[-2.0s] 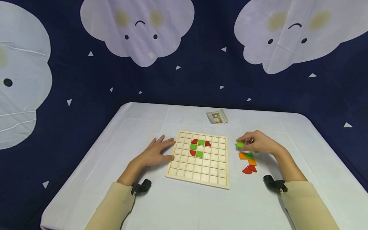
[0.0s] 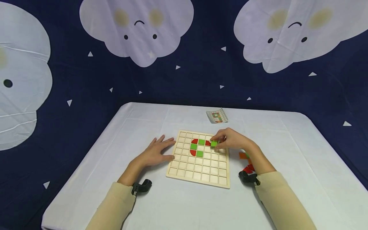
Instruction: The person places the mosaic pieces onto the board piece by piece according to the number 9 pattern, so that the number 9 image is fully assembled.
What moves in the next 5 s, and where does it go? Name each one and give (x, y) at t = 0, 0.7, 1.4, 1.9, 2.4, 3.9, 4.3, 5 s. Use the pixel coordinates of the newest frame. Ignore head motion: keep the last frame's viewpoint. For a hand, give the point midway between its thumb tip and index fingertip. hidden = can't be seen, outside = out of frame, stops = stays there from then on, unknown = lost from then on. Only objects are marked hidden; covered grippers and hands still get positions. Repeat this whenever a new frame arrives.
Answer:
green square tile: (214, 144) (209, 147) stops
right hand: (213, 145) (208, 148) (207, 150) (207, 149) (211, 148) (233, 149) (238, 152) (243, 156)

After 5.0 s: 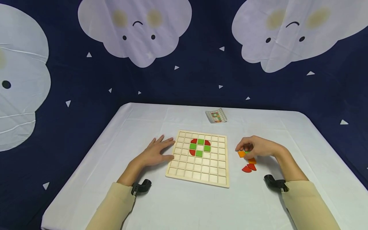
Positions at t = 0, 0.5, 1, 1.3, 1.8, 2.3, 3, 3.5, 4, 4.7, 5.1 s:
orange square tile: (241, 154) (241, 152) (238, 150) (236, 149) (230, 148) (225, 147) (218, 149) (213, 148) (211, 150) (207, 153) (207, 154)
right hand: (242, 155) (240, 154) (237, 151) (236, 150) (230, 149) (224, 149) (217, 150) (212, 149) (210, 152) (206, 154) (206, 155)

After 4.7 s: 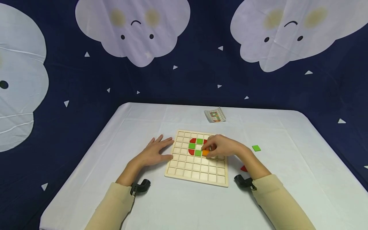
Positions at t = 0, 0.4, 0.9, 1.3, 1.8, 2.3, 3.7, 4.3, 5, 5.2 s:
right hand: (205, 154) (205, 155) (206, 151) (209, 148) (217, 147) (222, 146) (242, 148) (242, 149) stops

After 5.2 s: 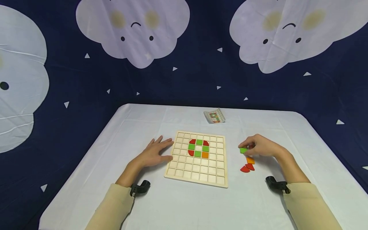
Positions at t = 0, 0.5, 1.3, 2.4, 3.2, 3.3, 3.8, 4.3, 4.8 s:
green square tile: (243, 150) (239, 150) (230, 149) (221, 151) (214, 151) (214, 151) (210, 152) (208, 155) (205, 158)
right hand: (242, 152) (238, 151) (229, 151) (220, 152) (213, 152) (213, 152) (210, 154) (206, 157) (204, 160)

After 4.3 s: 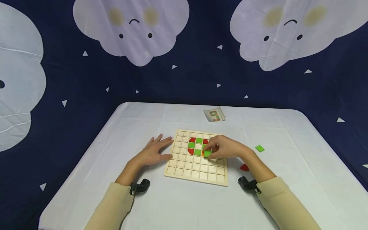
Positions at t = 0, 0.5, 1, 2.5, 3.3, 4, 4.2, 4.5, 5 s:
right hand: (206, 156) (204, 159) (203, 162) (206, 160) (217, 153) (228, 149) (231, 149) (235, 147) (243, 146)

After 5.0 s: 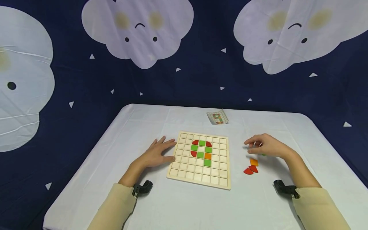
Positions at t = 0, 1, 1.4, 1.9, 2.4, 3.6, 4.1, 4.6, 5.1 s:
green square tile: (264, 155) (264, 155) (264, 152) (263, 151) (261, 150) (249, 149) (243, 150) (236, 151) (230, 152)
right hand: (247, 149) (260, 150) (264, 153) (263, 152) (260, 151) (249, 150) (242, 151) (235, 152) (229, 153)

